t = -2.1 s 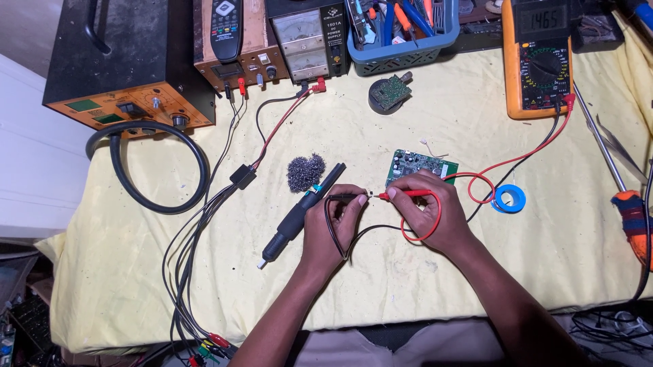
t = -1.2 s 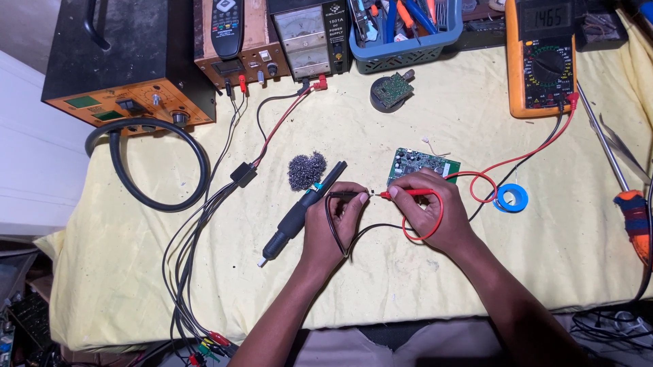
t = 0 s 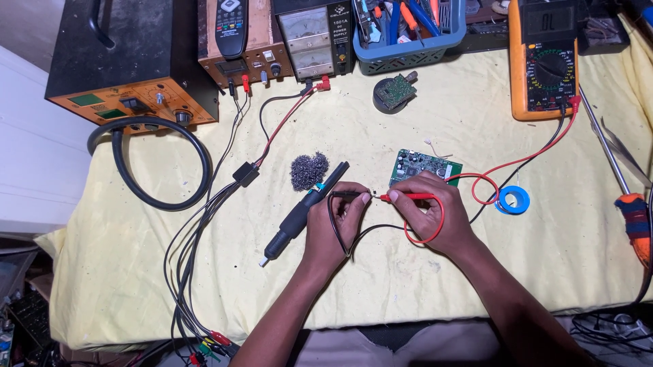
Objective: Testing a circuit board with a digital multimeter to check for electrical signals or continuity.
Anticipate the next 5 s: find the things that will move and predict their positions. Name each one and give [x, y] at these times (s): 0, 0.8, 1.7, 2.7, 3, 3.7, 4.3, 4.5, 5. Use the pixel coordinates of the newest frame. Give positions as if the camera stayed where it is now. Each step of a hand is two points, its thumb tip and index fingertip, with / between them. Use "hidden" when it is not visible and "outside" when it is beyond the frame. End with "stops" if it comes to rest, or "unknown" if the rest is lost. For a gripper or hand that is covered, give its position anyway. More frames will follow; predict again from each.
green circuit board: [426, 166] [426, 166] [426, 166] [426, 166] [415, 187] [401, 219] [399, 213] stops
red multimeter probe: [407, 197] [407, 196] [576, 160] [501, 154] stops
black multimeter probe: [349, 194] [349, 193] [558, 140] [524, 155] [523, 161] stops
black desoldering pump: [304, 212] [304, 212] [317, 203] [340, 154] stops
steel wool ball: [309, 170] [309, 170] [309, 170] [309, 170] [309, 170] [309, 170] [244, 79] [93, 12] [109, 45]
left hand: [367, 195]/[369, 191] [367, 195]/[370, 190] [321, 223]/[311, 192] [425, 212]/[421, 142] [406, 215]/[410, 153] [423, 270]/[384, 192] [248, 103]/[243, 65] [116, 41]/outside [241, 107]/[245, 94]
right hand: [391, 192]/[388, 197] [393, 192]/[387, 194] [553, 159]/[560, 148] [538, 169]/[542, 149] [539, 169]/[543, 151] [426, 205]/[422, 174] [423, 199]/[416, 175] stops

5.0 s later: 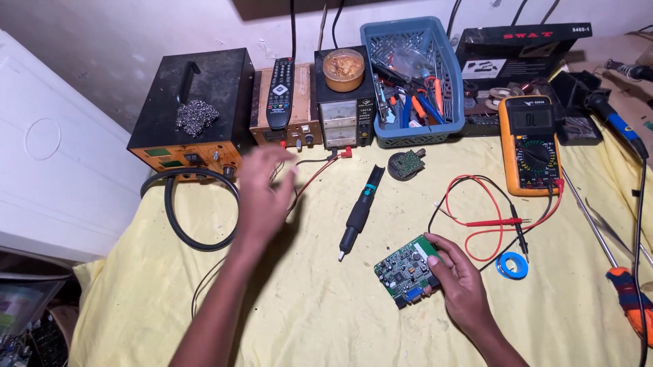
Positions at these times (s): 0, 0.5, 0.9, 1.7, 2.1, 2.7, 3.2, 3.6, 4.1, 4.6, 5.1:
green circuit board: [408, 271] [412, 276] [347, 218] [285, 176] [289, 179] [305, 166] [377, 225] [361, 221] [362, 224] [358, 215] [359, 219]
multi-lead power cable with colored clips: [203, 287] [203, 287] [203, 287] [203, 287] [224, 338] [244, 307] [326, 311] [335, 314] [337, 313] [333, 299] [337, 297]
left hand: [290, 170]/[295, 161] [413, 269]/[413, 252] [339, 211]/[343, 206] [276, 168]/[283, 160] [283, 170]/[288, 164] [300, 155]/[308, 149] [372, 215]/[379, 212] [355, 212]/[360, 205] [356, 215]/[362, 209] [357, 223]/[357, 197] [356, 226]/[354, 192]
right hand: [431, 259]/[424, 237] [435, 255]/[422, 237] [370, 216]/[365, 215] [348, 337]/[336, 320] outside [263, 360]/[242, 345] [379, 323]/[364, 322] [453, 301]/[444, 292] [403, 293]/[420, 297] [426, 261]/[420, 254] [419, 241]/[420, 226]

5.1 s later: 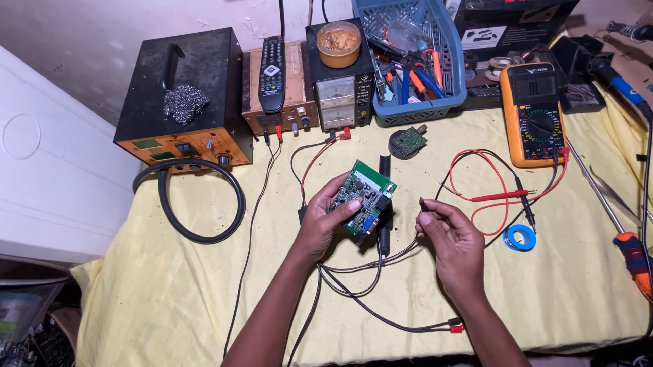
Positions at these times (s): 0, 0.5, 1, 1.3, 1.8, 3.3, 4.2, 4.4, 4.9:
green circuit board: [362, 200] [366, 198] [376, 206] [381, 189] [327, 175] [334, 180] [339, 184] [341, 184] [356, 188]
black desoldering pump: [385, 211] [385, 211] [385, 211] [385, 211] [385, 211] [385, 211] [405, 196] [416, 200] [411, 199]
left hand: [360, 206]/[356, 173] [358, 208]/[344, 189] [355, 213]/[356, 197] [359, 220]/[368, 185] [324, 181]/[324, 172] [331, 186]/[333, 170] [343, 187]/[343, 179] [342, 188]/[343, 178] [354, 199]/[355, 180]
right hand: [424, 218]/[425, 203] [431, 213]/[423, 206] [404, 220]/[407, 223] [408, 210]/[412, 215] [391, 220]/[400, 216] [407, 279]/[406, 289] [404, 216]/[409, 179] [415, 219]/[419, 188] [406, 246]/[416, 250]

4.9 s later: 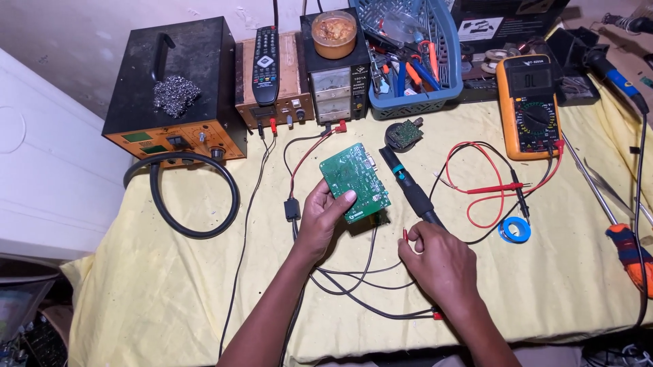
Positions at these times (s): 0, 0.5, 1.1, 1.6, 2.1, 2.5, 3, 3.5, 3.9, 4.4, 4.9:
green circuit board: [355, 182] [356, 184] [356, 184] [348, 180] [350, 182] [347, 182] [333, 184] [339, 181] [341, 180] stops
left hand: [353, 194]/[353, 174] [357, 194]/[355, 178] [357, 191]/[355, 177] [346, 189]/[346, 171] [348, 192]/[348, 172] [345, 196]/[348, 181] [332, 196]/[337, 177] [341, 191]/[336, 166] [345, 191]/[337, 169] [350, 193]/[335, 171] [354, 193]/[335, 168]
right hand: [405, 241]/[415, 245] [388, 230]/[385, 219] [388, 226]/[383, 216] [440, 246]/[433, 241] [417, 267]/[422, 249] [398, 246]/[392, 231] [369, 243]/[373, 231] [372, 230]/[373, 220] [378, 221]/[373, 217] [382, 220]/[376, 217] [383, 216]/[377, 215]

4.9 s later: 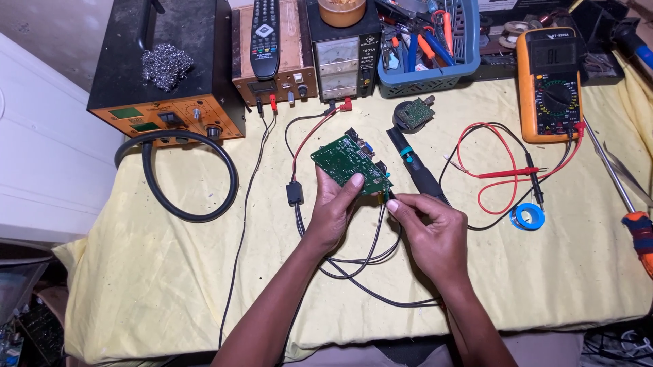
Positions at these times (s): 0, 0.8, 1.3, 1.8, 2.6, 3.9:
green circuit board: [351, 163] [354, 163] [354, 158] [360, 164] [354, 161] [369, 169]
left hand: [361, 177]/[340, 150] [361, 172]/[346, 155] [360, 167]/[354, 161] [359, 164]/[362, 163] [357, 166]/[355, 157] [369, 179]/[366, 164]
right hand: [391, 202]/[386, 201] [390, 203]/[386, 199] [428, 215]/[419, 203] [412, 229]/[411, 215] [408, 204]/[412, 190] [391, 210]/[393, 203]

